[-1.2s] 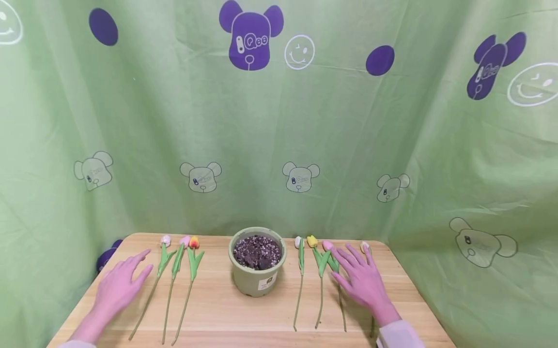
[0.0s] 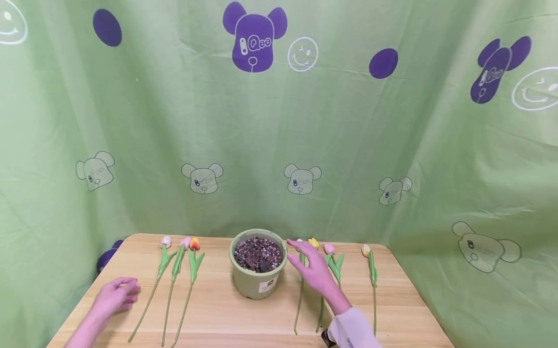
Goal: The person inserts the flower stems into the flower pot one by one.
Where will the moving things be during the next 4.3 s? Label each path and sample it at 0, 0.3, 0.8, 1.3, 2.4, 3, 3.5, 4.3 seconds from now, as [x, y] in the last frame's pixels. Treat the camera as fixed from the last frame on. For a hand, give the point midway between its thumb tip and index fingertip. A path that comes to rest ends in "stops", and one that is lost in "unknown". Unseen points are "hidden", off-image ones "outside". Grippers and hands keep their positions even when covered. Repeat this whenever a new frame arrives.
white artificial tulip: [158, 278] [158, 278] [158, 278] [158, 278] [156, 272] [173, 249] [201, 229] [248, 205]
left hand: [152, 277] [155, 280] [164, 284] [171, 291] [170, 281] [190, 261] [219, 243] [266, 220]

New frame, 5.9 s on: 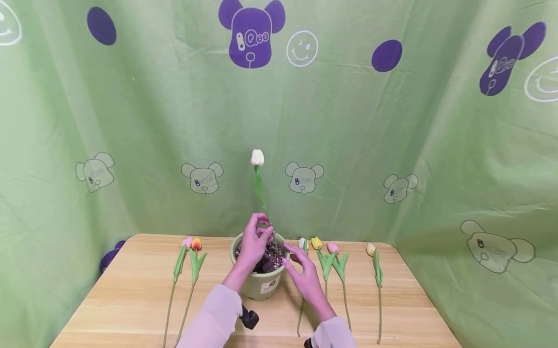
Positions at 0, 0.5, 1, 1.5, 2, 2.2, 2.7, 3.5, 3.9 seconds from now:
white artificial tulip: [263, 208] [264, 203] [265, 204] [263, 203] [267, 201] [270, 204] [275, 210] [277, 215] [278, 215]

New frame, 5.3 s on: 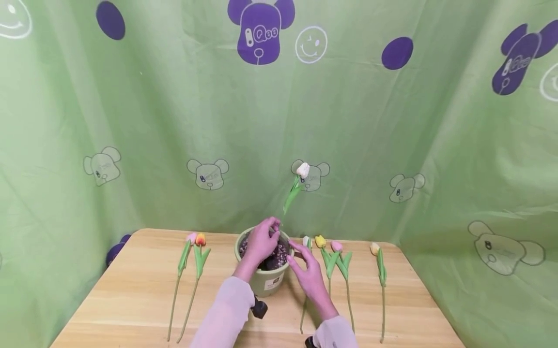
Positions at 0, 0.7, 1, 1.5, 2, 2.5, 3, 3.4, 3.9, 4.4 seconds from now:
white artificial tulip: [284, 213] [282, 213] [284, 213] [287, 215] [286, 215] [287, 214] [288, 214] [294, 219] [299, 221] [300, 221]

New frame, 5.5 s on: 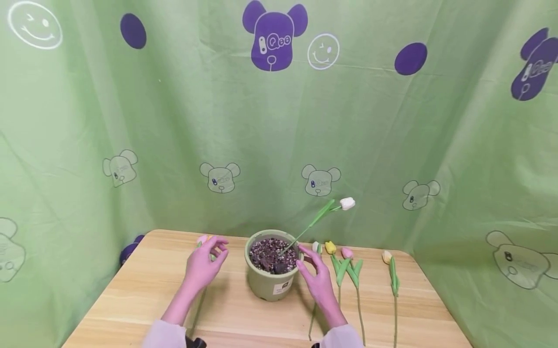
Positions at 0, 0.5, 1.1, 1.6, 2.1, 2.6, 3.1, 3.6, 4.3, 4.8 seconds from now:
left hand: [243, 246] [212, 268] [199, 285] [201, 288] [201, 290] [201, 290] [202, 290] [204, 292] [207, 290] [210, 283]

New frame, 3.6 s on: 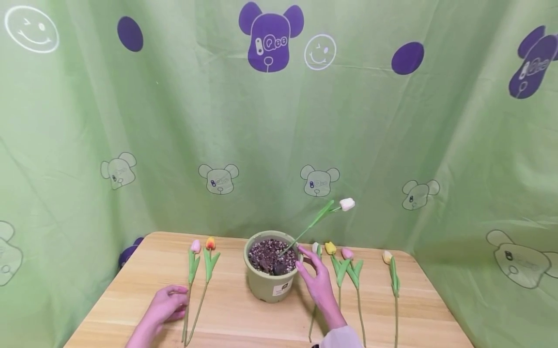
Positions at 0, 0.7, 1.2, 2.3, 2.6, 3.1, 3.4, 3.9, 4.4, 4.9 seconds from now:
pink artificial tulip: [190, 287] [191, 284] [195, 273] [218, 242] [229, 231] [247, 207] [258, 200] [266, 196] [271, 200] [275, 204]
left hand: [203, 294] [206, 292] [209, 285] [232, 257] [242, 247] [261, 226] [271, 219] [280, 213] [284, 214] [286, 216]

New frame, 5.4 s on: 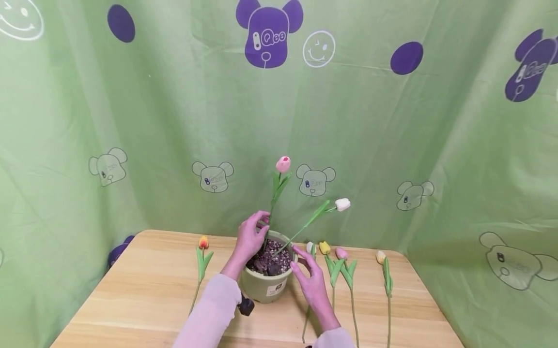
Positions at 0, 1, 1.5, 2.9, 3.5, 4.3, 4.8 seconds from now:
left hand: [283, 220] [284, 227] [284, 226] [283, 231] [283, 232] [282, 227] [283, 227]

